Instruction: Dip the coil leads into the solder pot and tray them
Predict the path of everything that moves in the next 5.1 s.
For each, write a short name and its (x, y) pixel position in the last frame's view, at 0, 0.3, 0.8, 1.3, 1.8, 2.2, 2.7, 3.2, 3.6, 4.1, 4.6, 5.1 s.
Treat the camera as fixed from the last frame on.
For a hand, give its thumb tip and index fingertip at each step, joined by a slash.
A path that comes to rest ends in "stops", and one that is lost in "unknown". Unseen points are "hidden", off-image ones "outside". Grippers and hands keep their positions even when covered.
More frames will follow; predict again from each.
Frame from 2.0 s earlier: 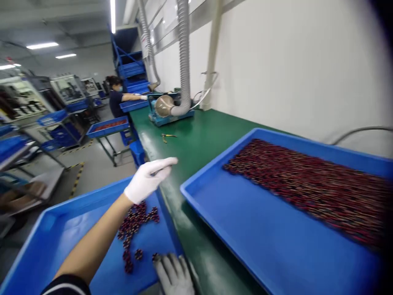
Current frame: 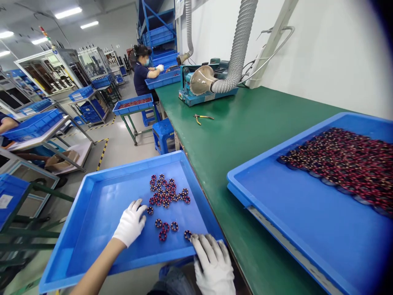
red wire-wound ring coil: (174, 227) (174, 227) (174, 227) (174, 227) (174, 227) (174, 227) (174, 227) (174, 227) (174, 227) (175, 230) (166, 229) (158, 222)
red wire-wound ring coil: (158, 224) (158, 224) (158, 224) (158, 224) (158, 224) (158, 224) (158, 224) (158, 224) (158, 224) (158, 224) (151, 223) (144, 222)
red wire-wound ring coil: (165, 228) (165, 228) (165, 228) (165, 228) (165, 228) (165, 228) (166, 243) (145, 204) stops
red wire-wound ring coil: (163, 236) (163, 236) (163, 236) (163, 236) (163, 235) (138, 206) (138, 202) (138, 202) (138, 202) (138, 202) (138, 202) hidden
red wire-wound ring coil: (150, 211) (150, 211) (142, 209) (147, 201) stops
left hand: (142, 216)/(147, 209) (152, 213)/(151, 207) (148, 222)/(146, 213) (146, 224)/(142, 221) (157, 240)/(161, 239) (142, 213)/(143, 209) (159, 241)/(166, 243) (131, 221)/(135, 211) (164, 237)/(169, 224) (171, 238)/(171, 235) (160, 233)/(165, 226) (144, 220)/(144, 221)

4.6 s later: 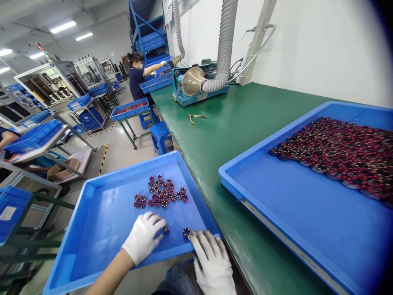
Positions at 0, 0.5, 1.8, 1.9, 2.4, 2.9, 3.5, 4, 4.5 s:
red wire-wound ring coil: (166, 229) (157, 222) stops
left hand: (159, 232)/(164, 226) (143, 221)/(144, 222) (137, 214)/(131, 214) (138, 213)/(132, 213) (144, 212)/(147, 203) (150, 206)/(148, 204) (146, 198)/(145, 191) (138, 193)/(133, 190) (137, 194)/(134, 190)

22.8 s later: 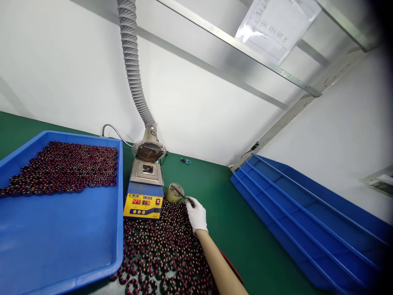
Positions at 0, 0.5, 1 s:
right hand: (186, 200)/(185, 197) (192, 200)/(187, 196) (198, 204)/(191, 200)

